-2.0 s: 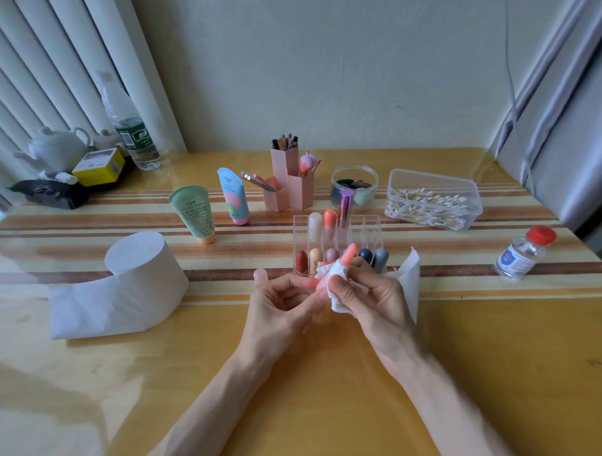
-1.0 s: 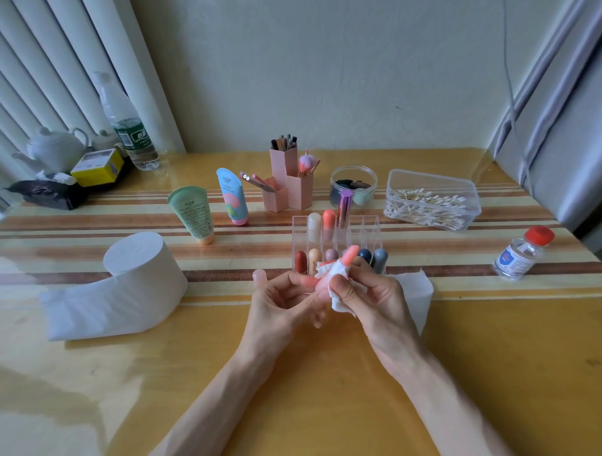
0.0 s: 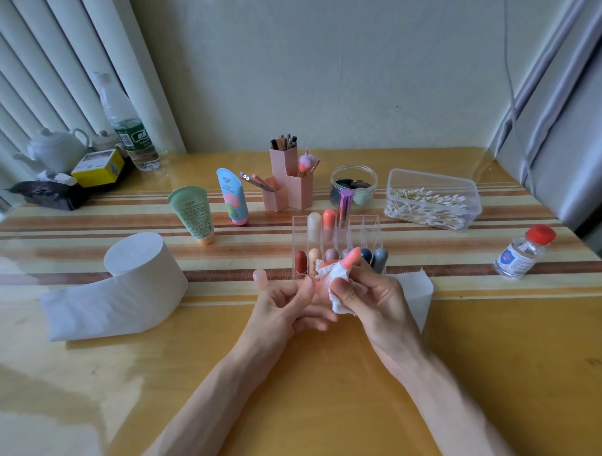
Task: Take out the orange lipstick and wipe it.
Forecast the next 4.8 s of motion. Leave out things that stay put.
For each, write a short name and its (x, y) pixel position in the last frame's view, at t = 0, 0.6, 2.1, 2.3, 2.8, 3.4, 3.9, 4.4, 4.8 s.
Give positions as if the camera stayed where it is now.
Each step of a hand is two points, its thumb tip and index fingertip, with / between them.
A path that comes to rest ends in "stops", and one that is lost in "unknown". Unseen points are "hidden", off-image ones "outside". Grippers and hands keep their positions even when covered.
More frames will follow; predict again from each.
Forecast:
orange lipstick with pink base: (337, 271) (335, 270) (317, 281) (300, 270) (268, 248) (277, 258) stops
translucent pink lipstick cap: (261, 278) (261, 278) (261, 278) (261, 278) (261, 278) (261, 278) (270, 271) (291, 285) (293, 281)
crumpled white tissue: (340, 286) (339, 286) (338, 288) (342, 282) (343, 279) (343, 280) (326, 281) (308, 297) (316, 285)
left hand: (315, 280)/(331, 290) (329, 299)/(315, 292) (328, 303)/(321, 285) (314, 290)/(308, 278) (276, 261)/(271, 256) (288, 273)/(271, 258) (269, 273)/(272, 270) (296, 281)/(298, 285) (298, 280)/(297, 284)
right hand: (334, 274)/(320, 270) (334, 274)/(322, 270) (326, 287)/(323, 283) (339, 279)/(333, 277) (339, 277)/(334, 274) (340, 276)/(334, 275) (328, 283)/(322, 271) (309, 298)/(308, 278) (321, 292)/(320, 272)

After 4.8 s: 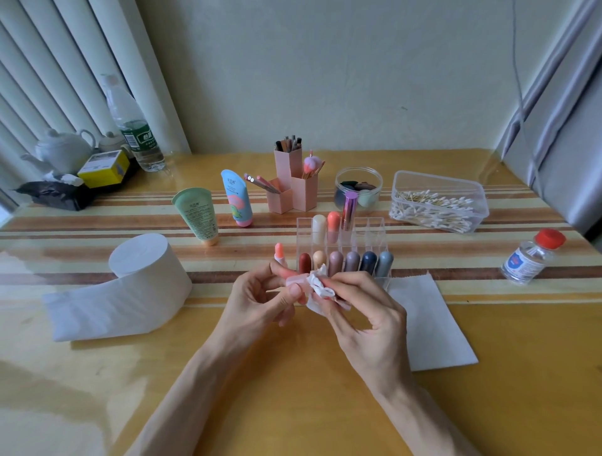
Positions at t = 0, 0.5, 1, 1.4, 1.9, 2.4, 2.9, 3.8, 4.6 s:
translucent pink lipstick cap: (297, 284) (295, 285) (300, 292) (309, 285) (309, 284) (311, 281) (309, 285) stops
crumpled white tissue: (321, 289) (321, 294) (322, 304) (334, 292) stops
left hand: (303, 284)/(301, 287) (304, 285)/(296, 288) (305, 294)/(292, 294) (306, 279)/(307, 272) (312, 285)/(309, 281) (312, 284)/(311, 276) (305, 274)/(314, 293) (297, 268)/(301, 317) (300, 270)/(310, 304)
right hand: (325, 295)/(325, 276) (308, 304)/(309, 281) (314, 300)/(302, 289) (324, 291)/(310, 289) (324, 288)/(308, 286) (324, 287)/(311, 287) (323, 287)/(319, 292) stops

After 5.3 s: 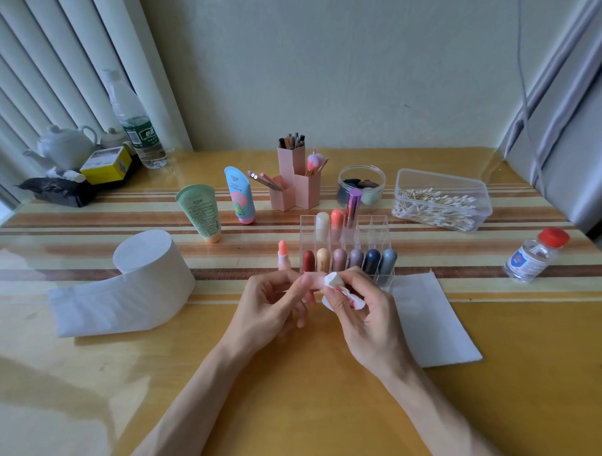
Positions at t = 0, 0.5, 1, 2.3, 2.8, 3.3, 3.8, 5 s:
orange lipstick with pink base: (283, 257) (283, 257) (283, 257) (283, 257) (278, 252) (268, 250) (303, 260) (315, 272)
translucent pink lipstick cap: (314, 280) (315, 280) (256, 274) hidden (258, 274) stops
crumpled white tissue: (340, 291) (344, 287) (348, 284) (340, 315) stops
wooden cotton swab: hidden hidden hidden hidden hidden (418, 257) (338, 276) (326, 287)
left hand: (306, 275)/(310, 301) (312, 289)/(315, 273) (262, 277)/(251, 279) (289, 279)/(278, 259) (282, 264)/(277, 260) (285, 262)/(281, 266) (312, 280)/(318, 287) (316, 296)/(312, 285)
right hand: (328, 283)/(319, 287) (329, 284)/(314, 286) (335, 279)/(341, 286) (411, 267)/(403, 275) (375, 283)/(399, 283) (417, 272)/(421, 273) (350, 276)/(348, 278) (334, 293)/(327, 288)

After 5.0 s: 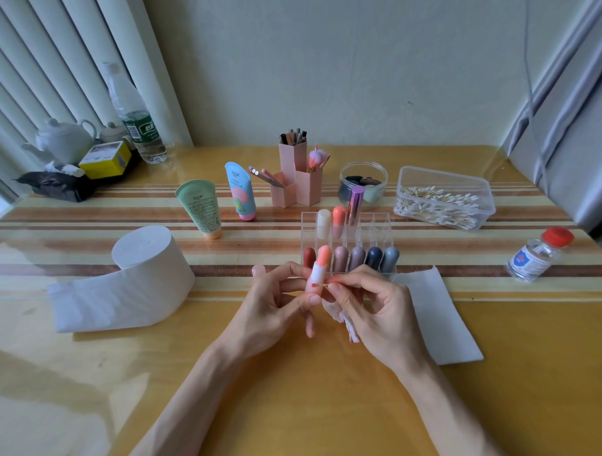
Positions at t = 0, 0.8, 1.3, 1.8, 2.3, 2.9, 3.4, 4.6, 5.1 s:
left hand: (317, 294)/(313, 282) (317, 296)/(309, 283) (317, 288)/(328, 281) (314, 288)/(310, 285) (321, 288)/(328, 285) (317, 284)/(324, 276) (320, 291)/(322, 278) (318, 291)/(312, 278) (320, 290)/(326, 276)

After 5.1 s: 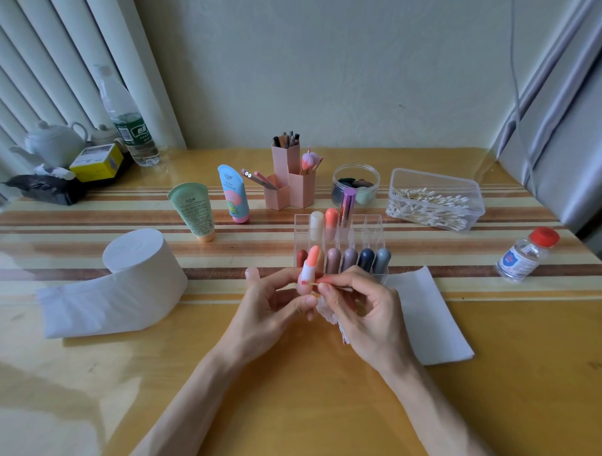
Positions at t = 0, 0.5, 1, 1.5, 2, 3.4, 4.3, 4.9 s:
orange lipstick with pink base: (309, 270) (309, 267) (310, 268) (311, 265) (260, 250) (278, 260) stops
translucent pink lipstick cap: (252, 274) (252, 274) (252, 274) (252, 274) hidden (248, 271) (287, 287) (291, 288)
wooden cotton swab: (317, 284) (319, 281) (317, 283) (321, 280) (337, 268) (342, 264) (315, 294) (313, 297)
left hand: (313, 292)/(319, 278) (307, 286)/(317, 276) (313, 289)/(312, 268) (302, 283)/(314, 281) (278, 264)/(281, 261) (259, 271)/(254, 265) (294, 292)/(293, 283) (300, 295)/(296, 281)
right hand: (324, 289)/(319, 283) (328, 287)/(321, 283) (325, 285)/(319, 285) (327, 282)/(322, 281) (347, 274)/(343, 272) (351, 271)/(346, 269) (317, 293)/(315, 292) (316, 294)/(311, 300)

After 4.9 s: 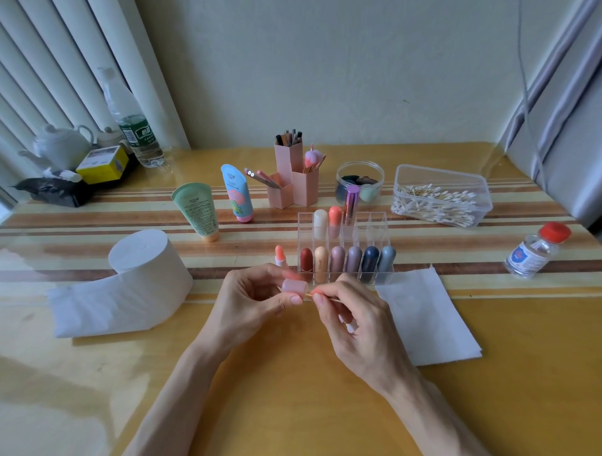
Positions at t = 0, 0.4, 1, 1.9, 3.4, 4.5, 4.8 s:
translucent pink lipstick cap: (294, 287) (297, 289) (292, 282) (292, 281) (264, 274) (264, 274) hidden
wooden cotton swab: (317, 296) (317, 286) (316, 287) (316, 287) (356, 268) (408, 279) hidden
left hand: (303, 294)/(300, 280) (307, 296)/(303, 283) (299, 287)/(294, 275) (300, 288)/(295, 277) (287, 284)/(276, 259) (285, 271)/(280, 268) (296, 267)/(292, 264)
right hand: (320, 293)/(315, 299) (329, 286)/(323, 288) (322, 289)/(318, 297) (323, 288)/(318, 297) (357, 267)/(348, 272) (401, 281)/(413, 287) (386, 265)/(384, 267)

